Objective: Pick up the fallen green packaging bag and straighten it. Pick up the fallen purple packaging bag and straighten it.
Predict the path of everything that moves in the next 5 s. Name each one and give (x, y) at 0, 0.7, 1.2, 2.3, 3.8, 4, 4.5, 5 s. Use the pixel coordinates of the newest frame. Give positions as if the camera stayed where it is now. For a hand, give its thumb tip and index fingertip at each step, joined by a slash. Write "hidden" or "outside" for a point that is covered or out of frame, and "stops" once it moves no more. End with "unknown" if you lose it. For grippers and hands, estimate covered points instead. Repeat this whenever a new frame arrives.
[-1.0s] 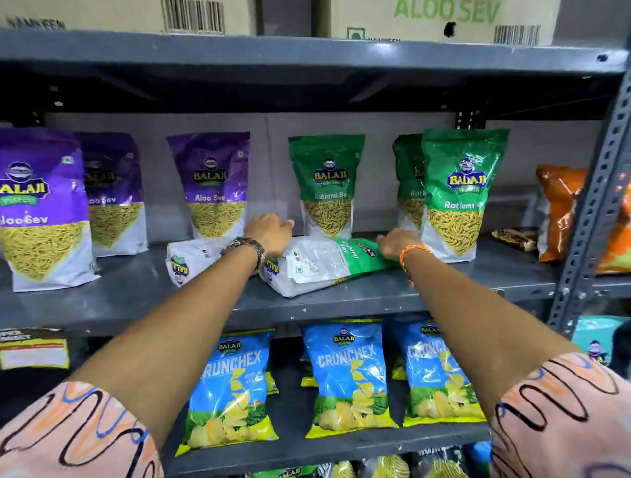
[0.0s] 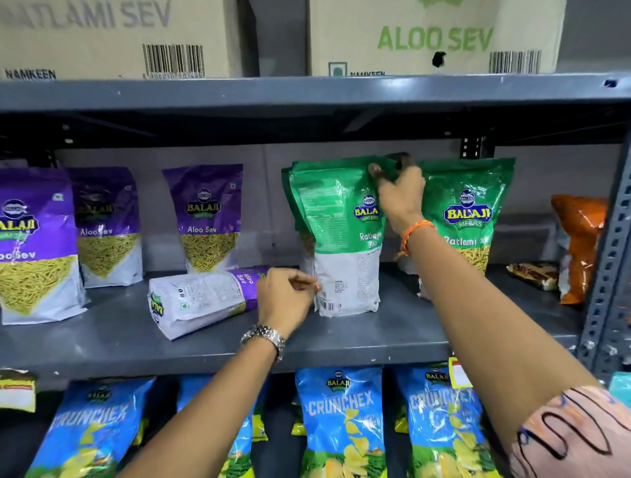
green Ratlami Sev bag: (341, 237) (339, 245) (333, 237) (364, 236) stops
purple Aloo Sev bag: (209, 298) (209, 298) (209, 298) (229, 297) (189, 245) (190, 245) (198, 241) (183, 247)
left hand: (318, 286)/(317, 285) (325, 240)/(338, 255) (353, 276)/(329, 262) (180, 287)/(178, 296) (95, 233)/(167, 253) (155, 278)/(157, 270) (169, 316)/(174, 276) (148, 330)/(157, 288)
right hand: (373, 171)/(385, 170) (388, 245)/(356, 267) (362, 259)/(352, 250) (244, 276)/(247, 261) (172, 282)/(185, 276) (213, 273)/(238, 251) (187, 296)/(186, 272) (158, 313)/(186, 279)

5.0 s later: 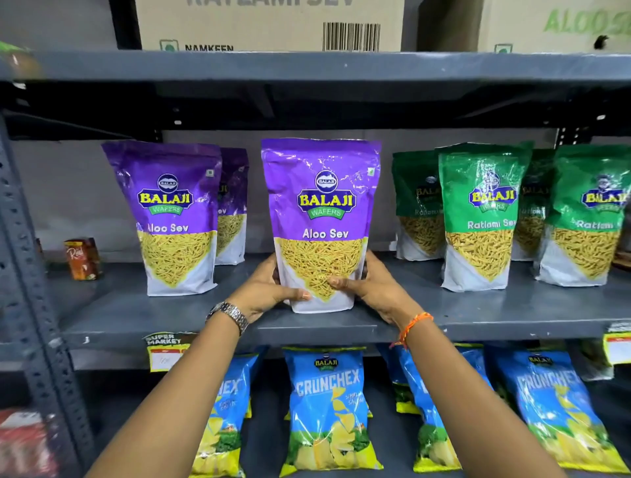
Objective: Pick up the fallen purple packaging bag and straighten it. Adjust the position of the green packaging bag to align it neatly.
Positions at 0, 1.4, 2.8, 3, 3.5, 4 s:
green Ratlami Sev bag: (480, 217) (480, 217) (477, 222) (483, 221) (496, 223) (496, 223)
purple Aloo Sev bag: (171, 218) (153, 225) hidden (283, 274) hidden hidden
green Ratlami Sev bag: (585, 216) (585, 216) (585, 216) (585, 216) (580, 216) (617, 222)
left hand: (305, 302)/(303, 263) (168, 298)/(122, 263) (471, 290)/(476, 265) (479, 290)/(473, 261) (611, 288)/(576, 253) (598, 284)/(562, 263)
right hand: (326, 284)/(333, 254) (162, 257)/(163, 252) (501, 278)/(496, 260) (513, 279)/(503, 260) (604, 251)/(618, 234) outside/(625, 249)

